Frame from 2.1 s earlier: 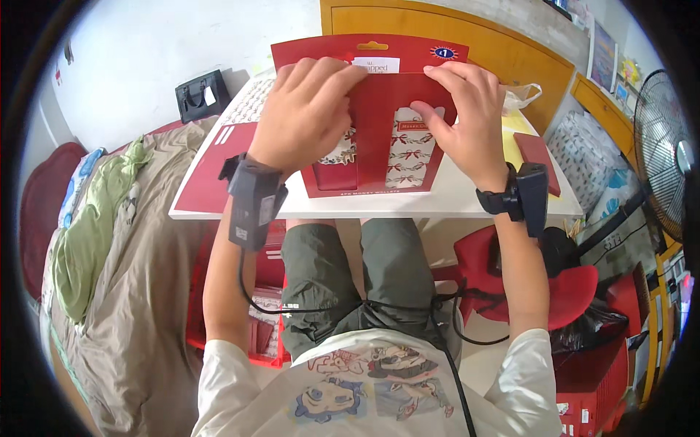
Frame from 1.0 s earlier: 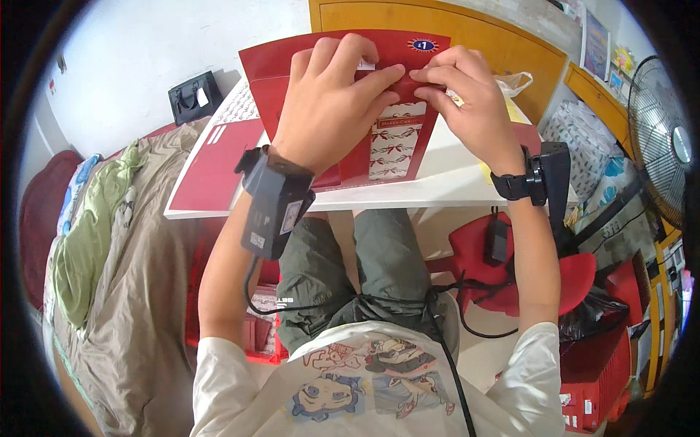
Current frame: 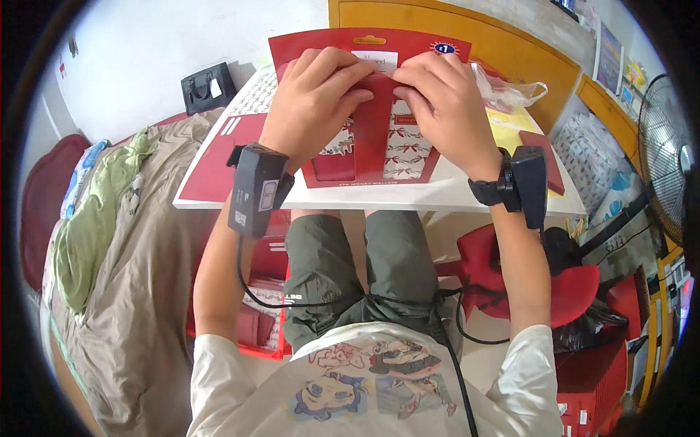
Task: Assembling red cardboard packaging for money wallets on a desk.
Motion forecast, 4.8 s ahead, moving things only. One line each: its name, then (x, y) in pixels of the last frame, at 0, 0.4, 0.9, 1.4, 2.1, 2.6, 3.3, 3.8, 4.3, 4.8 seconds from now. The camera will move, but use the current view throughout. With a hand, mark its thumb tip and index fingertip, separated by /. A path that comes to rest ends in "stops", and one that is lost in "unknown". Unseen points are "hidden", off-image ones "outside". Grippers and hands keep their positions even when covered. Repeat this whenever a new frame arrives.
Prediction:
assembled red money wallet box: (370, 114) (368, 112) (373, 109) (381, 107) (384, 102) (383, 101) stops
left hand: (363, 91)/(372, 69) (363, 96)/(369, 77) (341, 94)/(346, 75) (322, 90)/(327, 79) (335, 83)/(328, 75) (340, 82)/(354, 62) (354, 82)/(363, 55) (343, 74)/(352, 65) (344, 75)/(362, 60) (347, 75)/(364, 57)
right hand: (401, 89)/(398, 80) (386, 87)/(386, 81) (371, 87)/(365, 79) (362, 90)/(362, 79) (404, 84)/(407, 66) (409, 78)/(398, 69) (387, 87)/(394, 71) (390, 77)/(390, 73) (386, 77)/(389, 67) (379, 80)/(384, 62)

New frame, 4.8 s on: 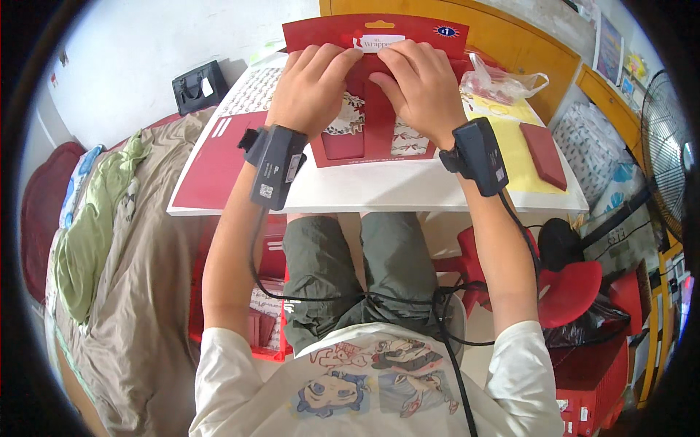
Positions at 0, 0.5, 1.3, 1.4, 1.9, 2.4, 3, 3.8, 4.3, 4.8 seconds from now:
left hand: (340, 72)/(359, 52) (351, 76)/(356, 50) (337, 78)/(344, 53) (334, 77)/(344, 54) (309, 71)/(326, 51) (300, 72)/(300, 62) (330, 98)/(321, 76) (322, 88)/(320, 64) (319, 76)/(318, 64) (317, 70)/(322, 54)
right hand: (375, 76)/(380, 58) (378, 72)/(382, 53) (364, 85)/(369, 55) (364, 84)/(370, 56) (402, 67)/(420, 56) (366, 73)/(367, 60) (338, 78)/(349, 74) (333, 88)/(331, 64) (334, 81)/(331, 60) (349, 72)/(352, 53)

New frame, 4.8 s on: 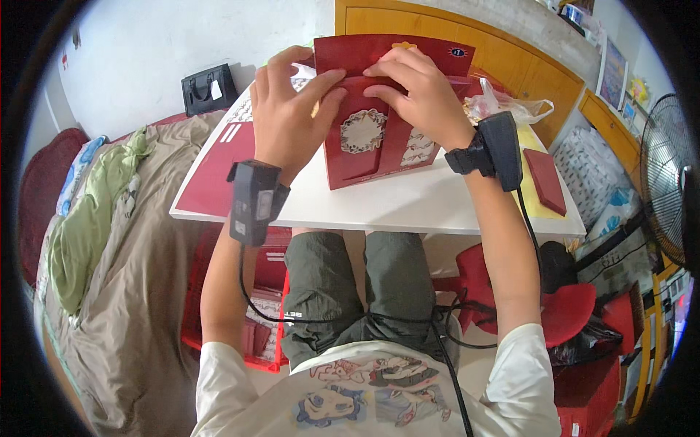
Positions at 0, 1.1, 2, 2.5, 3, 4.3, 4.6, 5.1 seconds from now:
assembled red money wallet box: (388, 111) (380, 113) (369, 111) (361, 108) (357, 107) (364, 108) (358, 113) (371, 133)
left hand: (335, 88)/(340, 73) (366, 83)/(368, 73) (384, 82)/(385, 72) (382, 81)/(388, 73) (402, 83)/(403, 75) (304, 81)/(299, 62) (307, 97)/(309, 82) (328, 152)/(318, 132)
right hand: (365, 93)/(369, 74) (384, 90)/(381, 72) (414, 94)/(413, 74) (423, 90)/(426, 70) (417, 89)/(419, 75) (379, 83)/(377, 76) (387, 86)/(414, 52) (420, 131)/(466, 80)

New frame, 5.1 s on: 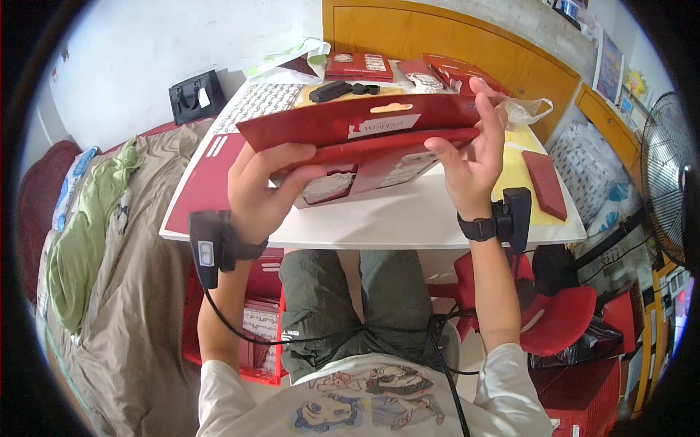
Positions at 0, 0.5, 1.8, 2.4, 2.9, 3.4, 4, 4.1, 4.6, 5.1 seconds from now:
assembled red money wallet box: (363, 153) (380, 171) (371, 151) (368, 150) (373, 150) (363, 141) (400, 193) (398, 177) (400, 59) (362, 100)
left hand: (318, 174)/(306, 154) (328, 173)/(320, 158) (326, 108)/(324, 98) (310, 114)/(304, 102) (310, 124)/(289, 112) (323, 166)/(284, 113) (342, 226)/(308, 163) (354, 222)/(316, 157) (292, 151)/(273, 123) (307, 137)/(310, 127)
right hand: (417, 147)/(468, 90) (385, 175)/(377, 160) (395, 118)/(404, 93) (419, 104)/(433, 80) (445, 102)/(453, 86) (424, 160)/(426, 136) (455, 231)/(458, 194) (459, 223)/(461, 189) (453, 60)/(449, 49) (451, 95)/(436, 81)

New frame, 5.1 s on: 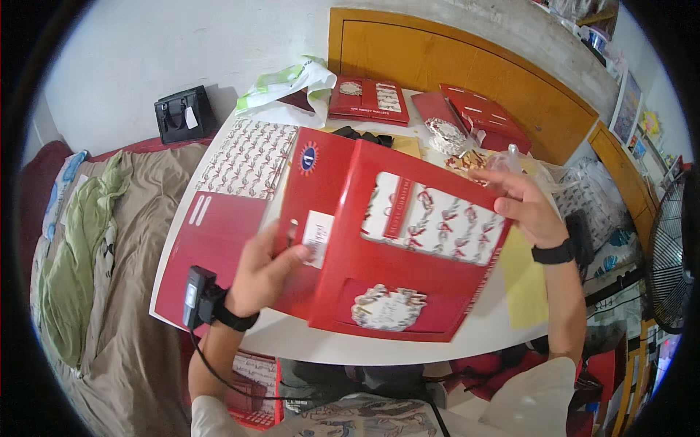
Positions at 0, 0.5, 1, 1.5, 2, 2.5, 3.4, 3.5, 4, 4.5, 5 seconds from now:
assembled red money wallet box: (385, 238) (399, 244) (378, 92) (372, 97) (387, 86) (366, 91) stops
left hand: (305, 247)/(309, 224) (209, 198)/(218, 179) (268, 281)/(253, 242) (249, 281)/(225, 239) (276, 277)/(247, 231) (267, 278)/(233, 230) (235, 320)/(221, 294) (237, 317)/(224, 292) (308, 315)/(304, 290) (310, 331)/(301, 305) (314, 331)/(305, 300)
right hand: (491, 204)/(472, 170) (500, 261)/(485, 246) (416, 90)/(416, 90) (393, 100)/(422, 100) (399, 104)/(404, 103) (358, 129)/(349, 117) (411, 235)/(400, 226) (423, 245)/(412, 237) (499, 160)/(497, 147) (473, 130)/(473, 114) (483, 121)/(483, 116)

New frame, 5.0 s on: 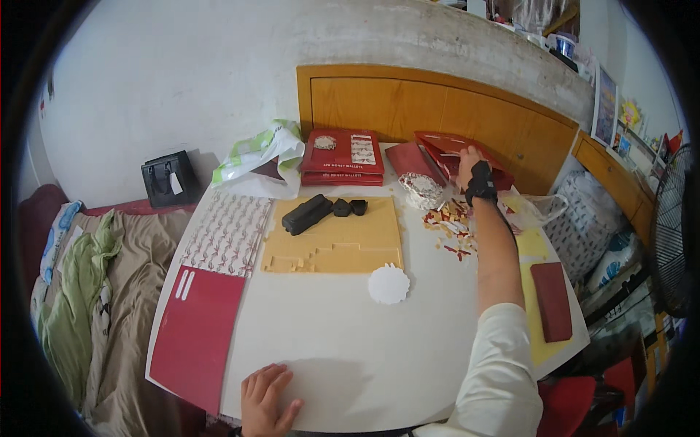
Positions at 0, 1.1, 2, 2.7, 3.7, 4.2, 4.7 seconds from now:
flat red cardboard box blank: (462, 153) (314, 425) (354, 400) (349, 382) (354, 383) stops
left hand: (300, 399)/(289, 372) outside outside/(354, 416) (356, 413)/(358, 377) (330, 373)/(343, 354) (347, 399)/(356, 370) (342, 379)/(344, 355)
right hand: (463, 164)/(462, 158) (456, 421)/(451, 399) (421, 371)/(400, 360) (381, 411)/(377, 359) (392, 375)/(377, 371) (383, 396)/(372, 372) (385, 374)/(373, 349)

